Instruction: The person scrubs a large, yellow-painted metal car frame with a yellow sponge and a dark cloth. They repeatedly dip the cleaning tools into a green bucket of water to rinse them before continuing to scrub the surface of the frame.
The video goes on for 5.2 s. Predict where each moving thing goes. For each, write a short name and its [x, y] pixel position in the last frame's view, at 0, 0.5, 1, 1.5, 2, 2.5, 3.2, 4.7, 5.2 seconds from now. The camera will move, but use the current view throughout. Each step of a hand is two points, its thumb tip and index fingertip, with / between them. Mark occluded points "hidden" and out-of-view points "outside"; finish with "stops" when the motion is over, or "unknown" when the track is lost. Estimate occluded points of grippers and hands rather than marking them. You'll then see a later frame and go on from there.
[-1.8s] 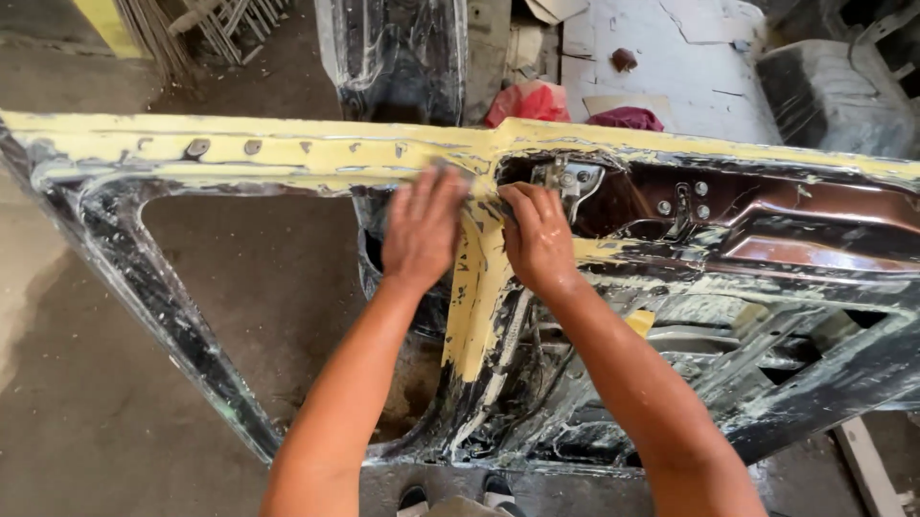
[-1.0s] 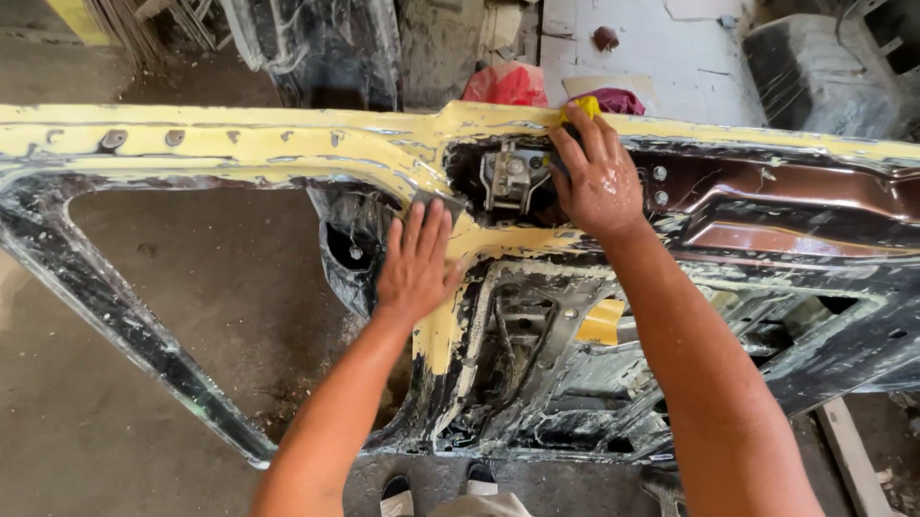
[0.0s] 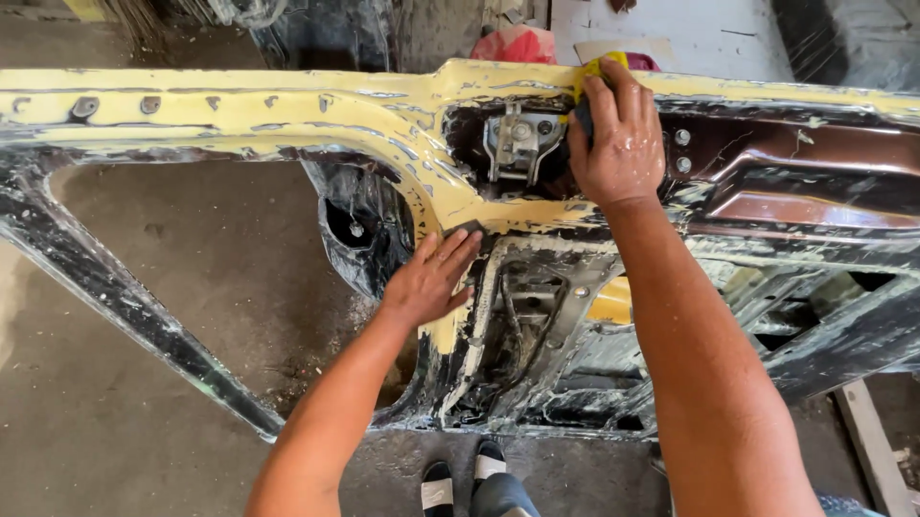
dark gray sandpaper piece: [464, 236] [450, 182] [464, 237] [465, 231] [446, 173] [462, 240] [454, 185] [455, 274] [464, 230]
left hand: [477, 282]/[476, 229] [469, 246]/[463, 195] [471, 293]/[471, 244] [455, 268]/[470, 227] [463, 240]/[461, 188] [452, 294]/[468, 247] [458, 253]/[463, 202] [439, 312]/[466, 276] [453, 289]/[471, 247]

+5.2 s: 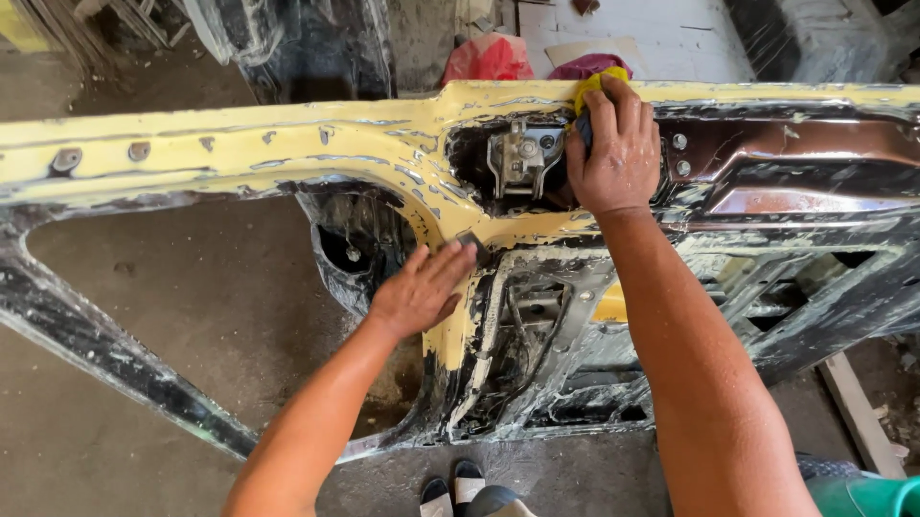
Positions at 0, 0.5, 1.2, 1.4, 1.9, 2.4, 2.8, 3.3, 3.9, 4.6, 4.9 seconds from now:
dark gray sandpaper piece: [467, 247] [463, 216] [494, 219] [549, 215] [571, 225] [570, 223] [516, 230] [462, 275] [420, 184] [473, 238] [474, 263]
left hand: [462, 307]/[475, 264] [477, 278]/[475, 227] [518, 278]/[511, 229] [568, 273]/[564, 222] [570, 285]/[577, 233] [573, 286]/[577, 233] [517, 279]/[515, 235] [463, 323]/[469, 279] [455, 247]/[437, 198] [472, 296]/[479, 246] [441, 300]/[475, 267]

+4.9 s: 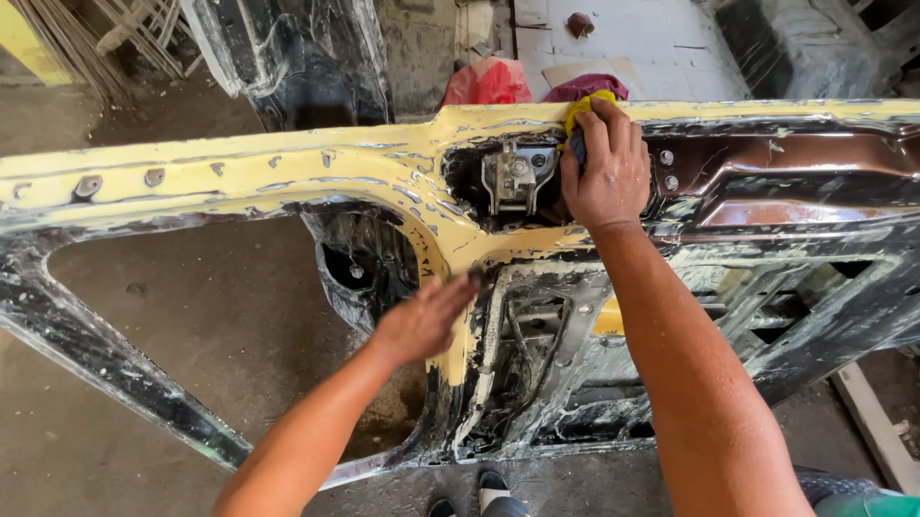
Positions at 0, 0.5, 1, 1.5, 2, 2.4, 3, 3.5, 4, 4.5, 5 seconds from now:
dark gray sandpaper piece: [471, 276] [463, 306] [466, 289] [463, 238] [554, 226] [537, 234] [375, 174] [370, 185] [484, 233] [511, 298] [501, 284]
yellow sponge with dark scouring side: [584, 115] [589, 115] [589, 113] [585, 115] [590, 110] [585, 117] [544, 209] [499, 225] [547, 282] [523, 324] [499, 317]
left hand: [441, 313]/[472, 280] [434, 344]/[457, 318] [424, 305]/[466, 296] [465, 292]/[466, 243] [546, 289]/[562, 245] [538, 283]/[543, 247] [403, 237]/[383, 180] [405, 241]/[374, 188] [476, 268]/[486, 234] [505, 297]/[507, 293] [511, 313]/[513, 295]
right hand: [571, 150]/[582, 113] [575, 152]/[587, 113] [572, 155]/[584, 115] [571, 152]/[584, 110] [573, 152]/[586, 110] [569, 149]/[583, 107] [514, 246]/[525, 219] [496, 268]/[482, 249] [552, 285]/[558, 264] [522, 307]/[517, 291] [519, 299]/[514, 299]

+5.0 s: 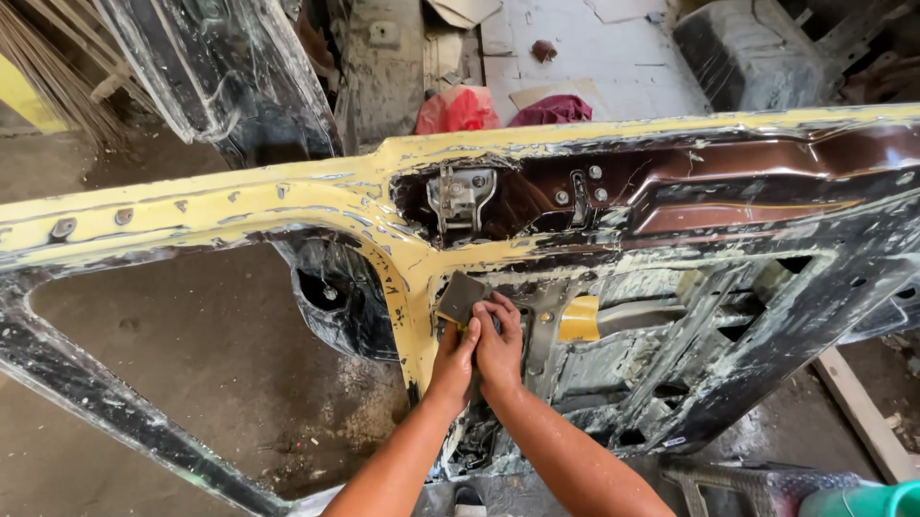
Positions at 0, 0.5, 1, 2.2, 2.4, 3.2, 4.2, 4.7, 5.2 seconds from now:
dark gray sandpaper piece: [461, 297] [571, 263] [513, 258] [412, 271] [510, 257] [431, 270] [466, 264] [497, 261] [514, 257]
yellow sponge with dark scouring side: [460, 329] [386, 270] [406, 192] [400, 178] stops
left hand: [470, 324]/[475, 307] [402, 271]/[373, 246] [409, 207]/[400, 172] [407, 191]/[391, 160] stops
right hand: [478, 311]/[475, 311] [575, 281]/[581, 279] [517, 271]/[506, 262] [425, 278]/[422, 272] [503, 267]/[507, 257] [427, 282]/[424, 277] [458, 274]/[457, 266] [490, 270]/[491, 261] [506, 266]/[508, 258]

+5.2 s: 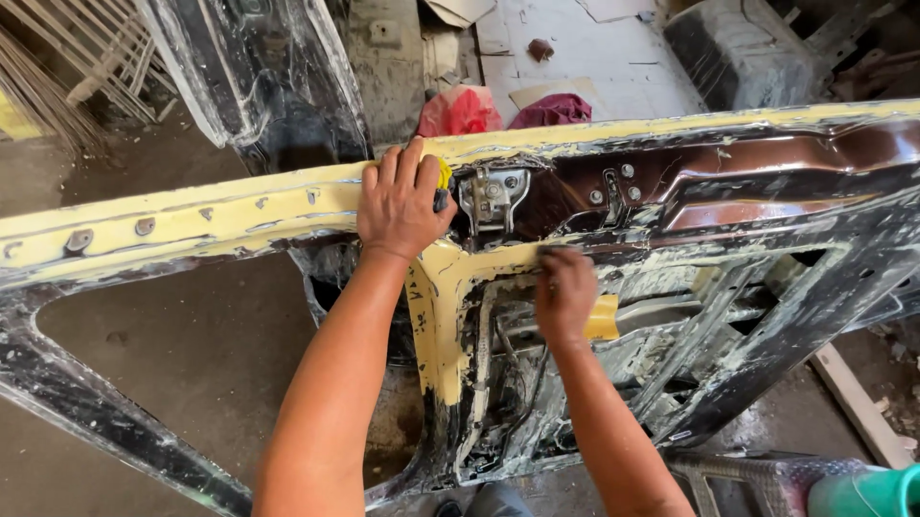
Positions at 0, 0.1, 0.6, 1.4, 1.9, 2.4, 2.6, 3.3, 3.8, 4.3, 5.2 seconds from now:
dark gray sandpaper piece: [551, 254] [550, 255] [527, 259] [567, 254] [555, 254] [516, 260] [482, 271] [490, 265] [460, 283] [441, 288] [448, 267]
left hand: [444, 195]/[428, 162] [445, 196]/[429, 163] [445, 194]/[429, 161] [447, 208]/[438, 180] stops
right hand: [542, 264]/[545, 256] [541, 262]/[546, 253] [520, 268]/[521, 261] [543, 263]/[545, 256] [552, 261]/[556, 254] [511, 267]/[512, 261] [486, 279]/[485, 274] [497, 272]/[493, 264] [459, 289]/[463, 283] [448, 297]/[448, 287] [454, 279]/[448, 265]

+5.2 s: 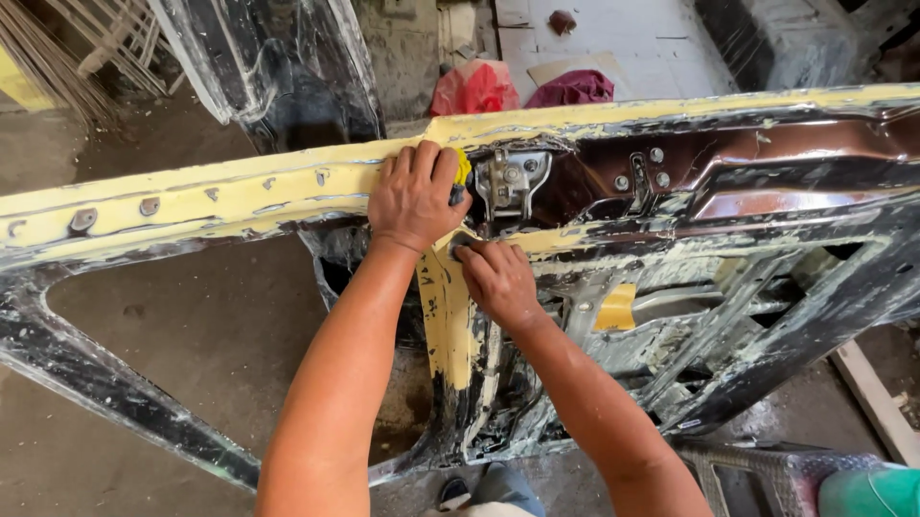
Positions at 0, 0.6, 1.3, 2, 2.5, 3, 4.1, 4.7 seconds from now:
dark gray sandpaper piece: [460, 248] [450, 262] [555, 234] [502, 244] [545, 239] [559, 234] [555, 233] [568, 233]
yellow sponge with dark scouring side: [459, 172] [460, 166] [460, 166] [458, 165] [456, 168] [454, 164] [452, 162] [461, 203]
left hand: [463, 185]/[449, 155] [461, 189]/[449, 157] [462, 182]/[448, 153] [460, 185]/[448, 155] [458, 180]/[447, 151] [457, 182]/[444, 152] [457, 176]/[443, 148] [470, 213]/[451, 191]
right hand: [466, 261]/[459, 246] [463, 274]/[455, 264] [558, 234]/[572, 231] [512, 243]/[526, 242] [546, 238]/[565, 236] [553, 241]/[573, 237] [555, 235]/[568, 226] [578, 237]/[588, 225]

